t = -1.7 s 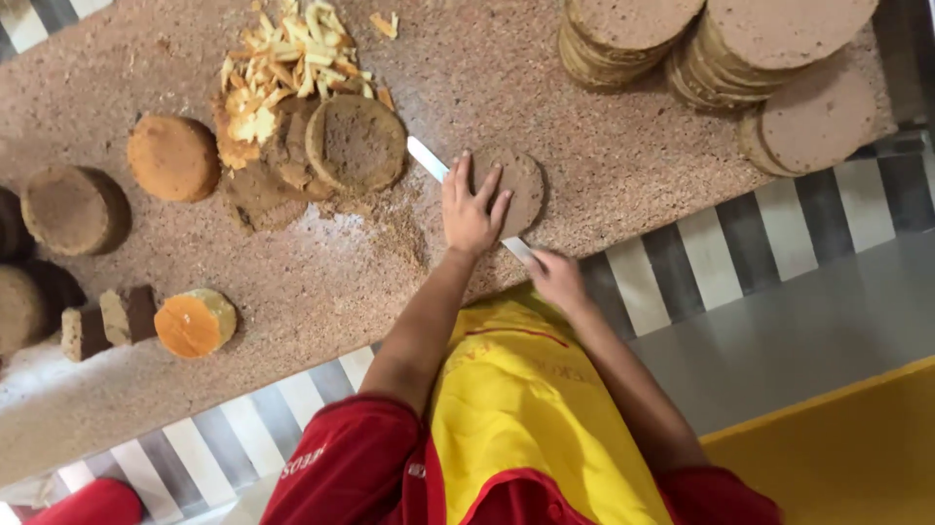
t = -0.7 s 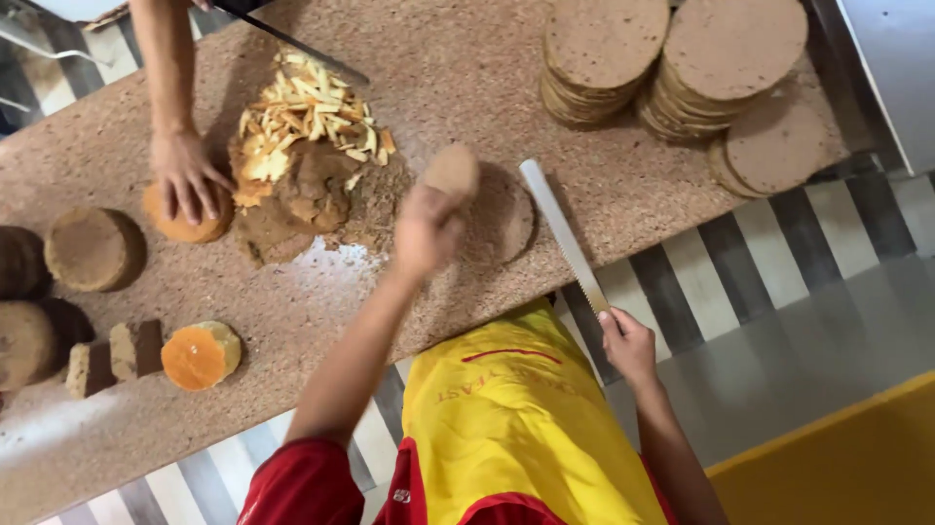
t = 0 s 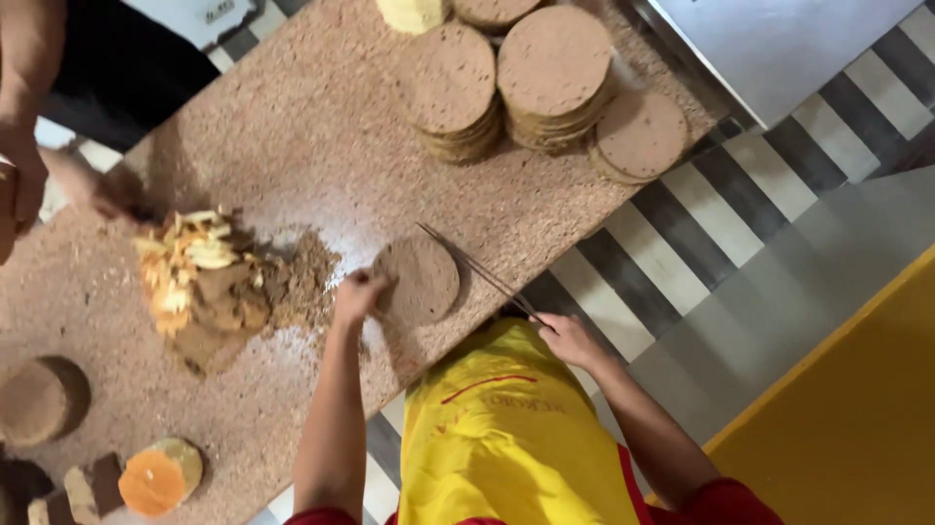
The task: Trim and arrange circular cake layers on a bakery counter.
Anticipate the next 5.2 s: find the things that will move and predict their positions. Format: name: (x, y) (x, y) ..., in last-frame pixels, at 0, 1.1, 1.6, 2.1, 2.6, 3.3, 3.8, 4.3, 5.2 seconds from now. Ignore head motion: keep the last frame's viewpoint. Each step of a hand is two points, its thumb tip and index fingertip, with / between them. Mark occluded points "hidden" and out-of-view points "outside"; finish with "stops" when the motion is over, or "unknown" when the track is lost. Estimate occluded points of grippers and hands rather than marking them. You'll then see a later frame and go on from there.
long serrated knife with wooden handle: (489, 280) (541, 251) (519, 235) (484, 259) (483, 236) (503, 307) (469, 297) (481, 276) (453, 290)
round chocolate cake: (416, 280) (679, 116) stops
round chocolate cake: outside outside outside outside (395, 268) (419, 262) (437, 265) (418, 271) (421, 253)
left hand: (387, 278)/(378, 276) (464, 207)/(465, 206) (48, 374)/(55, 381) (85, 323)/(67, 351) (400, 264)/(375, 241) (445, 261)/(403, 227) (336, 260)/(346, 248) (445, 255)/(425, 232) (433, 252)/(416, 230)
right hand: (542, 326)/(533, 313) (579, 307)/(575, 288) (541, 292)/(545, 272) (512, 320)/(522, 304) (525, 277)/(522, 269) (531, 330)/(527, 315) (510, 317)/(512, 313) (518, 314)/(518, 309) (464, 296)/(468, 289)

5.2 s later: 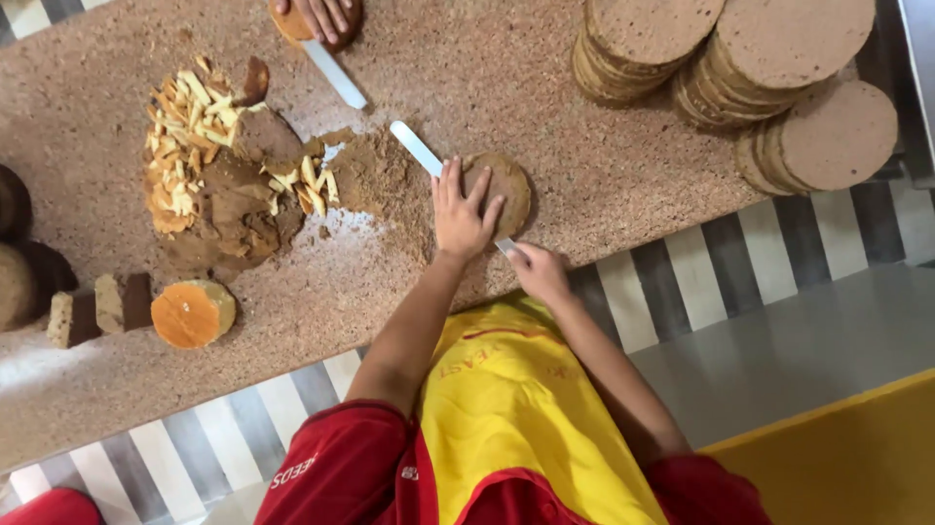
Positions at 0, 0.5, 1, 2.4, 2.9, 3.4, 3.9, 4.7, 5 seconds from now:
long serrated knife with wooden handle: (500, 242) (417, 261) (544, 238) (509, 269) (536, 266) (515, 137) (531, 101) (575, 132) (538, 155)
round chocolate cake: (492, 194) (493, 205) (485, 221) (483, 178) (502, 190) (502, 190) (507, 198) (482, 192) (481, 200)
thin chocolate cake slice: hidden hidden (362, 148) (362, 148) (395, 141) (395, 164) (408, 155) hidden hidden
left hand: (500, 197)/(487, 168) (486, 204)/(457, 156) (517, 223)/(517, 172) (505, 186)/(490, 156) (385, 138)/(341, 102) (383, 172)/(372, 160) (418, 182)/(419, 176) (452, 200)/(437, 192) (453, 198)/(439, 183)
right hand: (511, 252)/(514, 245) (476, 281)/(476, 275) (576, 287)/(579, 281) (546, 307)/(547, 302) (575, 320)/(577, 314) (516, 220)/(538, 216) (547, 202)/(556, 197) (520, 207)/(533, 210) (506, 223)/(521, 224)

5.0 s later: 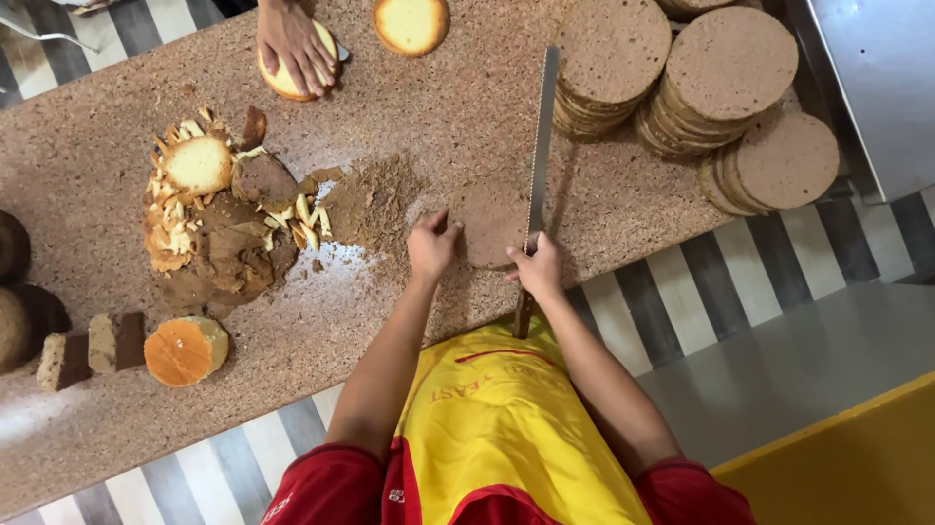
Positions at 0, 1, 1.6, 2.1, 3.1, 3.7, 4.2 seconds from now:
long serrated knife with wooden handle: (538, 182) (629, 230) (670, 379) (617, 343) (484, 252) (572, 255) (562, 259)
round chocolate cake: (489, 222) (517, 256) (795, 149) (839, 182) stops
round chocolate cake: (12, 330) (12, 330) (12, 330) (12, 330) outside (472, 274) (515, 259)
left hand: (458, 224)/(444, 211) (464, 261)/(448, 241) (699, 158)/(674, 148) (384, 240)/(388, 237) (73, 309)/(30, 333) (467, 259)/(447, 236) (526, 253)/(503, 204)
right hand: (509, 247)/(523, 247) (594, 291)/(601, 297) (632, 424)/(642, 439) (630, 229)/(627, 226) (507, 256)/(477, 264) (594, 299)/(592, 292) (603, 315)/(610, 290)

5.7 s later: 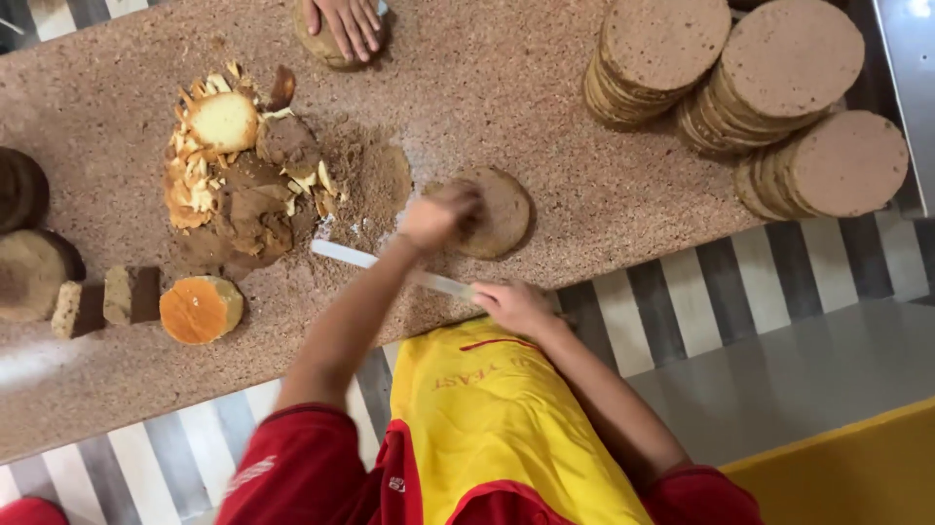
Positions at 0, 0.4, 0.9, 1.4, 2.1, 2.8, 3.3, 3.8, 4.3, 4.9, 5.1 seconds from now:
long serrated knife with wooden handle: (431, 281) (555, 233) (538, 285) (530, 275) (519, 280) (535, 294) (524, 292) (494, 275) (555, 280) (553, 270) (595, 245)
round chocolate cake: (489, 213) (491, 216) (476, 226) (487, 212) (499, 228) (481, 239) (478, 225) (505, 218) (497, 214) (497, 218) (488, 220)
thin chocolate cake slice: hidden hidden hidden hidden (442, 193) (366, 164) (366, 164) (366, 164) (388, 152) hidden hidden
left hand: (460, 205)/(475, 195) (520, 226)/(526, 184) (506, 205)/(487, 178) (499, 219)/(493, 188) (410, 181)/(403, 169) (498, 212)/(477, 193) (483, 228)/(474, 197) (512, 214)/(504, 188) (393, 150)/(390, 140) (507, 232)/(483, 198) (461, 208)/(443, 190)
right hand: (478, 298)/(471, 287) (588, 291)/(593, 281) (557, 316)/(560, 303) (552, 305)/(554, 293) (568, 308)/(569, 292) (563, 332)/(565, 318) (545, 311)/(549, 300) (528, 315)/(528, 308) (585, 351)/(590, 340) (580, 344)/(577, 327) (617, 289)/(614, 269)

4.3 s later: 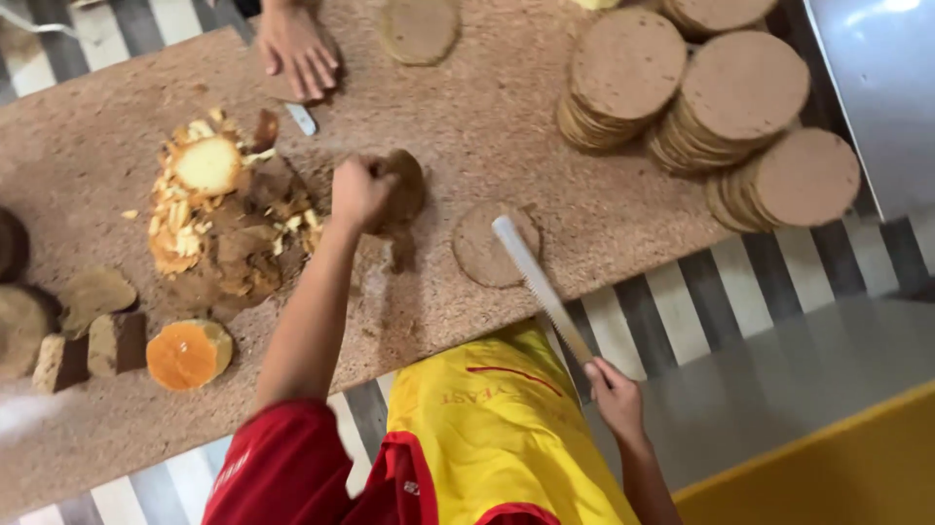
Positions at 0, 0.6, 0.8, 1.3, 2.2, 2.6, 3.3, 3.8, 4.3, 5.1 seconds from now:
long serrated knife with wooden handle: (552, 303) (550, 293) (589, 268) (507, 218) (520, 266) (545, 208) (469, 239) (430, 254) (469, 274) (528, 268)
round chocolate cake: (495, 244) (496, 247) (485, 248) (381, 297) (674, 200) (777, 164) hidden hidden (867, 164) (867, 164)
round chocolate cake: (19, 330) (19, 330) (19, 330) (19, 330) (19, 330) (19, 330) (19, 330) (19, 330) (153, 308) (492, 241)
left hand: (393, 186)/(388, 176) (506, 260)/(480, 228) (458, 237)/(439, 220) (355, 310)/(346, 296) (626, 189)/(605, 168) (746, 147)/(714, 143) (374, 261)/(370, 238) (51, 337)/(36, 372) (267, 321)/(247, 303) (511, 247)/(482, 203)
right hand: (587, 372)/(590, 361) (581, 365)/(576, 348) (614, 309)/(609, 290) (495, 270)/(506, 239) (523, 304)/(520, 281) (570, 307)/(571, 280) (453, 262)/(475, 233) (432, 279)/(428, 253) (499, 309)/(493, 314) (561, 305)/(558, 301)

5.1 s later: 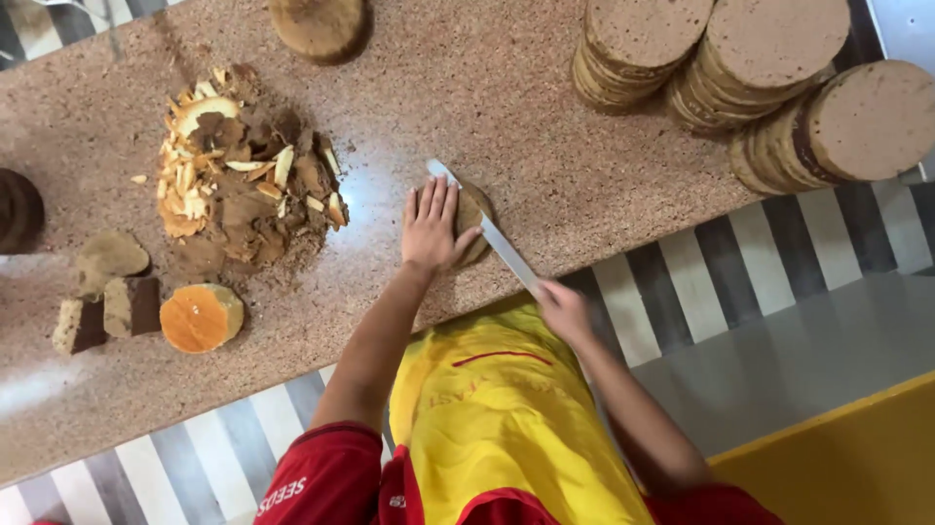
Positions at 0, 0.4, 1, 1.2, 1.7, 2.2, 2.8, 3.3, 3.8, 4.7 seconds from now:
long serrated knife with wooden handle: (504, 251) (487, 262) (516, 261) (528, 230) (523, 271) (528, 281) (403, 287) (522, 253) (507, 282) (480, 277)
round chocolate cake: (456, 222) (462, 225) (464, 229) (460, 233) (455, 231) (469, 228) (480, 225) (455, 240) (446, 231) (480, 219)
left hand: (481, 229)/(451, 183) (488, 226)/(456, 179) (393, 191)/(378, 156) (481, 226)/(478, 185) (473, 211)/(456, 189) (469, 223)/(463, 197) (470, 221)/(447, 186) (483, 236)/(475, 198) (466, 212)/(444, 195) (482, 218)/(473, 195)
right hand: (537, 289)/(536, 285) (513, 288)/(513, 285) (552, 290)/(553, 282) (571, 277)/(574, 271) (550, 302)/(547, 297) (546, 296)/(542, 296) (470, 304)/(468, 298) (560, 302)/(561, 298) (527, 308)/(527, 303) (503, 300)/(507, 307)

